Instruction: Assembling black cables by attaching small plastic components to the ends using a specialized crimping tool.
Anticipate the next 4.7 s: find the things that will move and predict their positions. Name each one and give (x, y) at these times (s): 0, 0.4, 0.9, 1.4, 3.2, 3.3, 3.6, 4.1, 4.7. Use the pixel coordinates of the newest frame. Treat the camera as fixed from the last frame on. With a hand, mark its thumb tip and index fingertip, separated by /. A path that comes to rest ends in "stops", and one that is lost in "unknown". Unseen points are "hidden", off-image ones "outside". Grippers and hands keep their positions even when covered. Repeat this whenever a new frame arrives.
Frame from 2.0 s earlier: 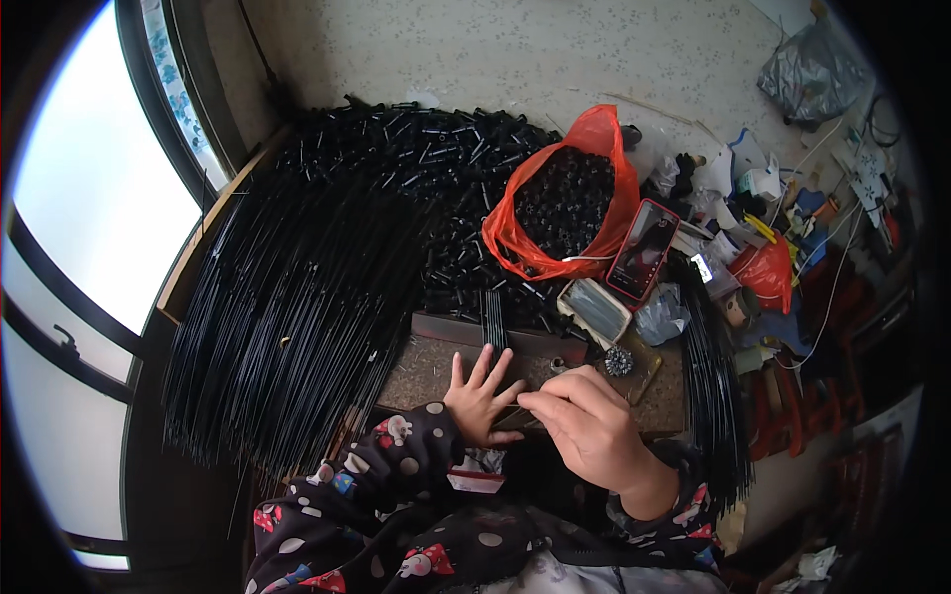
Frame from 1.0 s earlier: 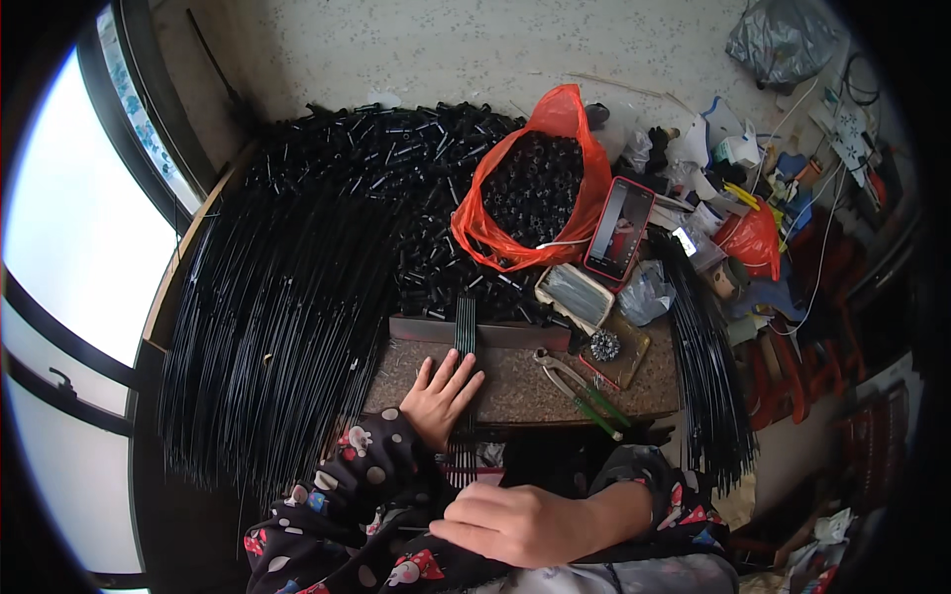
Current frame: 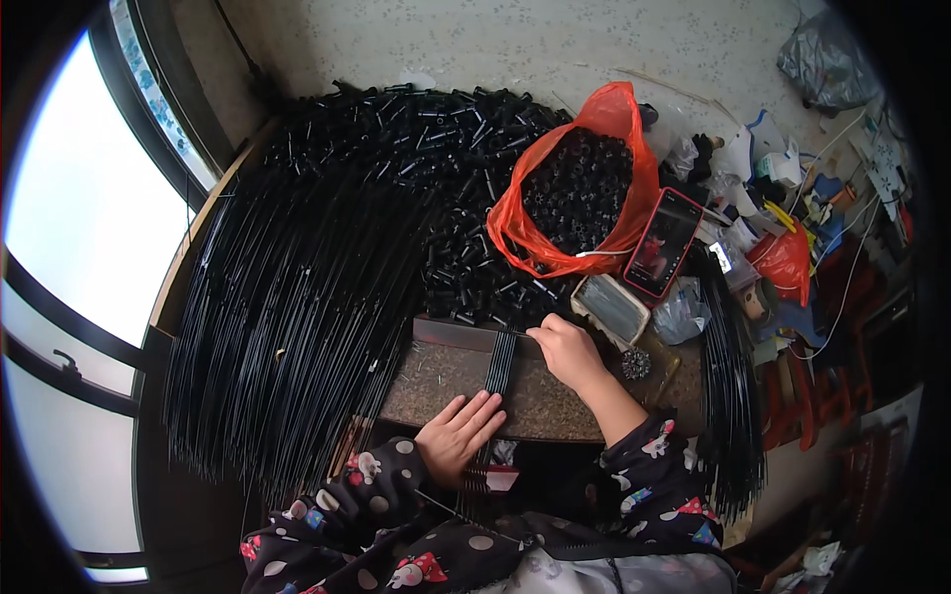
thin metal wire: hidden hidden hidden hidden hidden hidden (561, 312) (521, 333) (512, 331)
right hand: (541, 338)/(534, 333) (545, 340)/(535, 335) (545, 337)/(536, 332) (537, 335)/(528, 332) (605, 312)/(607, 311) (605, 315)/(608, 314) (574, 319)/(572, 316) (543, 337)/(537, 334) (534, 333)/(532, 328)

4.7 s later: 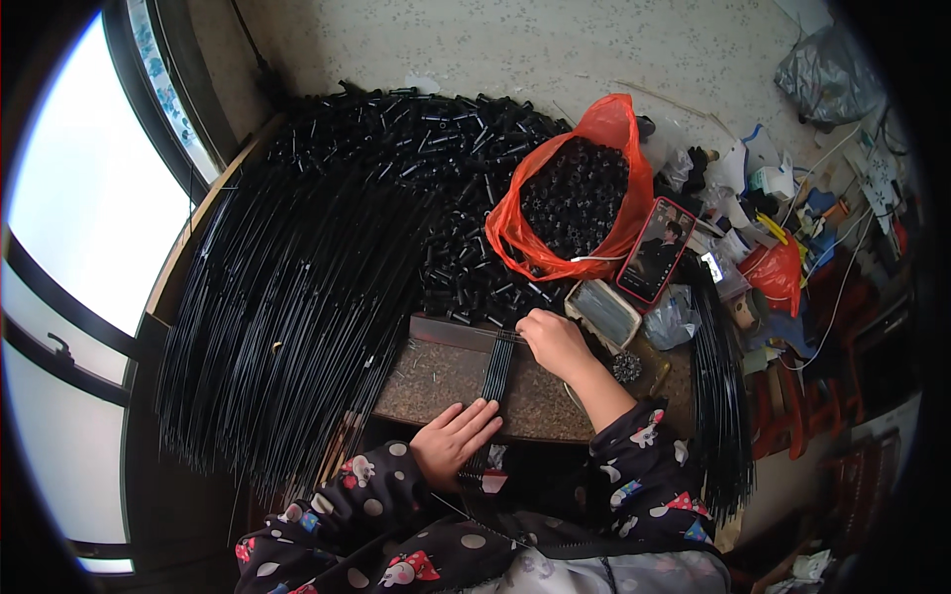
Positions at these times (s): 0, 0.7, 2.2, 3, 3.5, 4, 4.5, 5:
bundle of thin black rods: (492, 396) (482, 433) (533, 430) (520, 466) (503, 468) (508, 483) (501, 491) (504, 490)
thin metal wire: hidden hidden hidden (539, 414) (521, 425) (525, 440) (514, 442) (507, 444)
thin metal wire: (507, 333) hidden hidden (539, 406) (526, 417) (528, 434) (513, 436) hidden
black plastic sleeve fitting: hidden hidden hidden hidden hidden hidden (460, 392) (483, 434)
black plastic sleeve fitting: hidden hidden hidden hidden hidden hidden (441, 399) (438, 430)
left hand: (475, 478)/(499, 417) (486, 488)/(498, 422) (545, 434)/(542, 381) (469, 194)/(454, 190) (451, 275)/(451, 257) (419, 281)/(419, 275) (487, 393)/(487, 397) (472, 444)/(481, 428)
right hand: (528, 335)/(526, 330) (507, 495)/(477, 418) (526, 430)/(509, 423) (534, 414)/(522, 410) (517, 425)/(507, 420) (522, 441)/(515, 436) (518, 448)/(515, 441) (515, 445)/(512, 439)

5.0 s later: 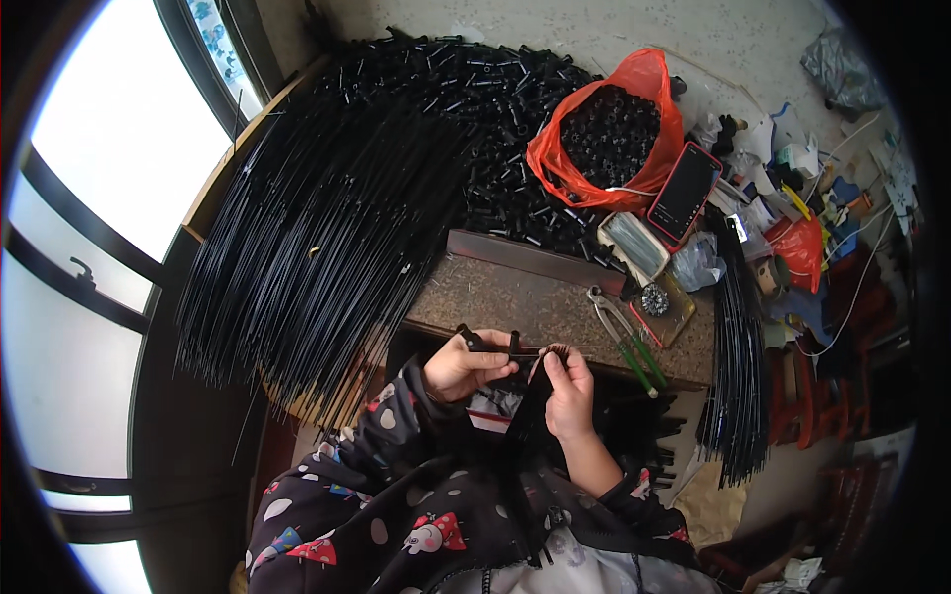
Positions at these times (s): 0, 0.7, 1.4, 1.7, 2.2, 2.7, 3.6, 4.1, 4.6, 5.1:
bundle of thin black rods: (530, 407) (518, 417) (517, 415) (519, 412) (515, 414) (516, 414) (510, 427) (515, 420) stops
thin metal wire: (538, 356) (534, 354) (532, 354) (533, 352) (531, 351) (534, 352) (518, 360) hidden hidden hidden
black plastic sleeve fitting: (514, 345) (524, 344) (519, 343) (522, 342) (519, 343) (524, 342) (504, 365) hidden hidden hidden
black plastic sleeve fitting: (470, 337) (472, 333) (464, 334) (466, 339) (470, 347) (480, 352) (464, 346) (535, 314) (524, 319) (513, 324)
left hand: (503, 353)/(512, 339) (511, 354)/(516, 340) (505, 354)/(514, 339) (510, 355)/(518, 336) (517, 361)/(520, 338) (515, 357)/(517, 336) (492, 379)/(496, 371) (542, 329)/(558, 324) (521, 344)/(525, 318) (519, 345)/(507, 331)
right hand: (545, 358)/(543, 353) (534, 361)/(542, 353) (529, 361)/(540, 351) (531, 361)/(541, 350) (531, 358)/(538, 349) (530, 358)/(530, 360) (513, 378)/(496, 379) (526, 372)/(521, 369) (520, 373)/(515, 369) (518, 377)/(511, 371)

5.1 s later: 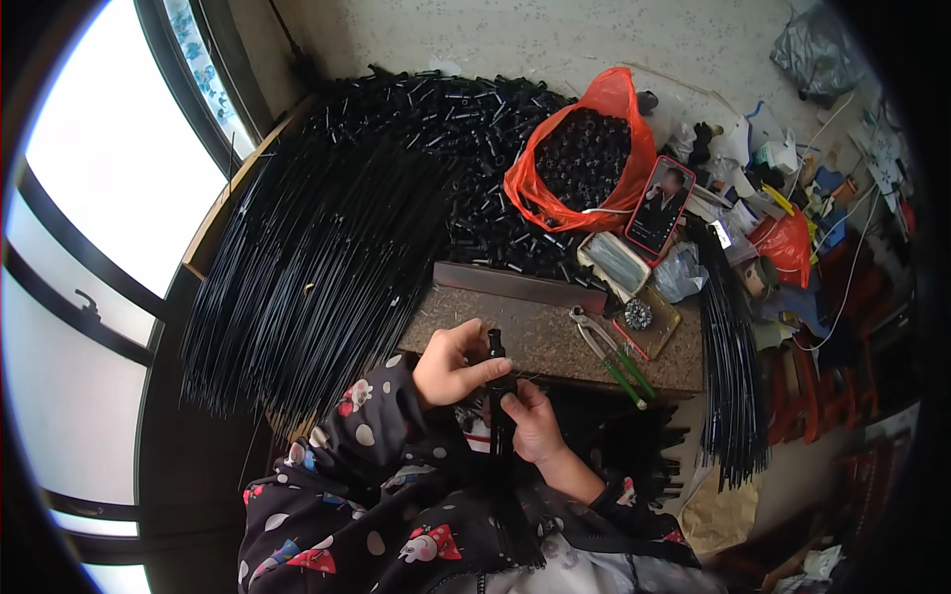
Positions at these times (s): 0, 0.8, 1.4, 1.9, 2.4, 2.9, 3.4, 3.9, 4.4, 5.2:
bundle of thin black rods: (501, 431) (505, 440) (523, 396) (488, 410) (502, 382) (495, 378) (479, 349) (465, 330) (427, 322) (426, 315)
green-handled pliers: (608, 353) (608, 353) (608, 353) (608, 353) (608, 353) (608, 353) (608, 353) (567, 354) (530, 381) (506, 387)
black plastic sleeve fitting: (496, 346) (539, 377) (559, 340) (507, 391) (514, 340) (503, 353) (489, 319) (484, 306) (440, 289) (434, 286)
left hand: (503, 365)/(492, 353) (507, 407)/(518, 389) (523, 405)/(532, 341) (492, 428)/(511, 400) (516, 391)/(520, 373) (516, 400)/(521, 382) (517, 365)/(509, 366) (522, 389)/(501, 270) (492, 393)/(455, 258) (499, 387)/(483, 307)
right hand: (505, 396)/(499, 391) (532, 416)/(512, 388) (537, 381)/(541, 366) (501, 430)/(515, 406) (509, 386)/(522, 380) (507, 388)/(523, 364) (547, 393)/(552, 381) (578, 410)/(578, 396) (582, 443)/(579, 429) (529, 431)/(541, 393)

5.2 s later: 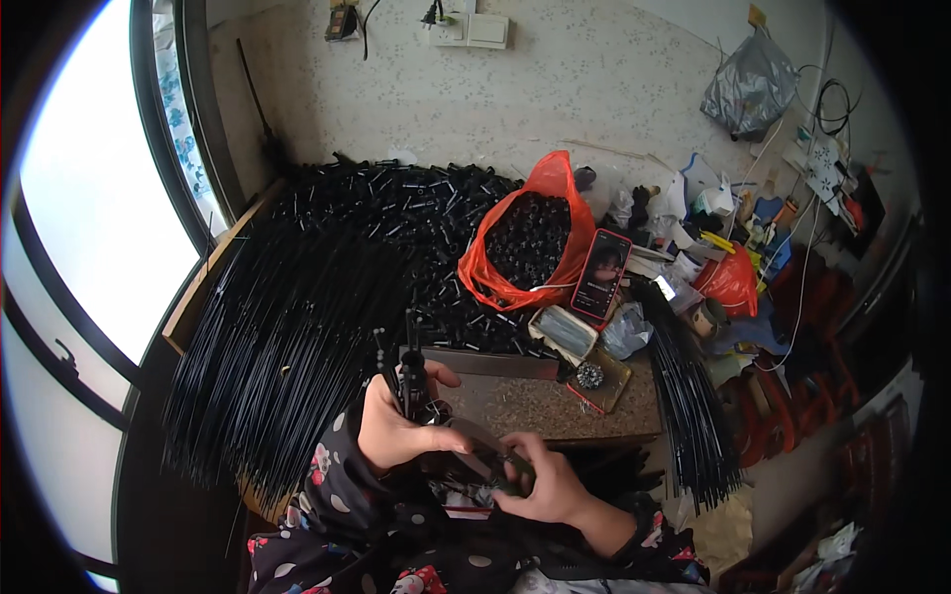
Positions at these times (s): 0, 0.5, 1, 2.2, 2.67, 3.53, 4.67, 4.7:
bundle of thin black rods: (407, 394) (425, 393) (419, 390) (392, 401) (401, 400) (409, 405) (428, 408) (428, 403)
green-handled pliers: (478, 451) (507, 452) (495, 467) (497, 427) (487, 481) (498, 459) (485, 473) (484, 471)
black plastic sleeve fitting: (413, 370) (445, 372) (431, 370) (402, 384) (412, 384) (417, 378) (429, 391) (427, 387)
left hand: (474, 448)/(454, 385) (481, 459)/(463, 387) (478, 431)/(458, 396) (422, 437)/(424, 415) (417, 425)/(431, 405) (458, 459)/(439, 397) (496, 422)/(478, 397) (494, 421)/(476, 391)
right hand: (503, 487)/(510, 454) (521, 474)/(525, 438) (509, 495)/(486, 471) (556, 465)/(557, 455) (540, 505)/(517, 514) (521, 498)/(518, 480) (486, 514)/(485, 514) (482, 511)/(483, 511)

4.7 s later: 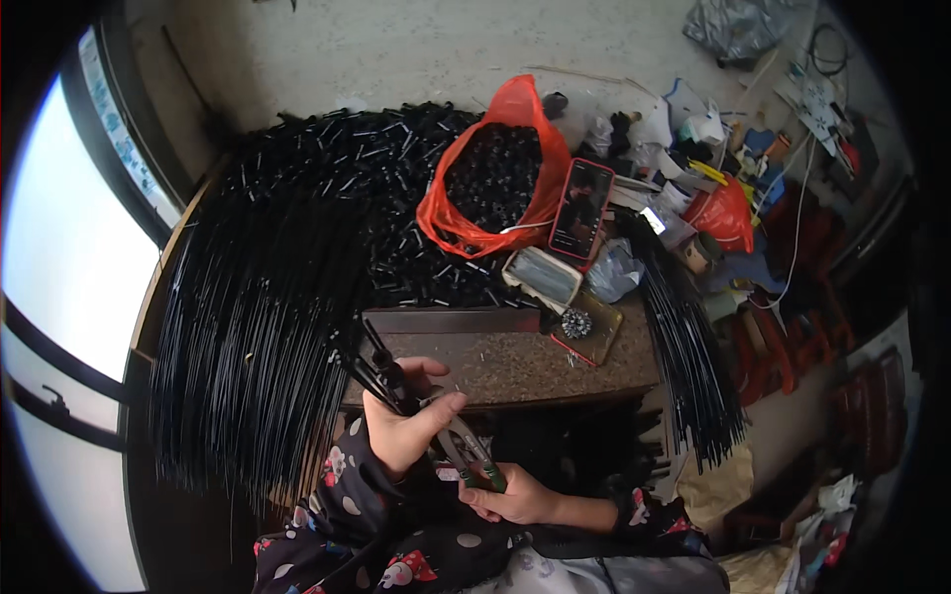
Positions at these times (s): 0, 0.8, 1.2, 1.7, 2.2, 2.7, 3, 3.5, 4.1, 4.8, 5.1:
bundle of thin black rods: (389, 386) (407, 376) (473, 396) (479, 413) (464, 415) (471, 409) (381, 376) (411, 388) (393, 396) (315, 423) (482, 417)
green-handled pliers: (465, 448) (558, 309) (616, 297) (588, 355) (608, 415) (565, 341) (488, 446) (495, 443) (483, 448) (544, 368) (540, 379)
black plastic sleeve fitting: (386, 368) (453, 382) (487, 388) (496, 397) (472, 393) (489, 400) (384, 352) (423, 368) (398, 379) (207, 383) hidden
left hand: (466, 400)/(443, 366) (466, 401)/(450, 350) (520, 427)/(510, 361) (538, 447)/(509, 365) (519, 443)/(489, 364) (512, 446)/(509, 367) (446, 431)/(425, 329) (462, 413)/(440, 394) (465, 418)/(428, 401) (233, 401)/(255, 403) (303, 387)/(325, 401)
right hand: (468, 492)/(470, 491) (585, 335)/(587, 325) (565, 345)/(573, 336) (509, 429)/(524, 405) (491, 431)/(514, 417) (498, 418)/(515, 390) (505, 473)/(496, 467) (517, 483)/(498, 468) (494, 478)/(485, 441) (551, 393)/(569, 373) (657, 416)/(647, 336)

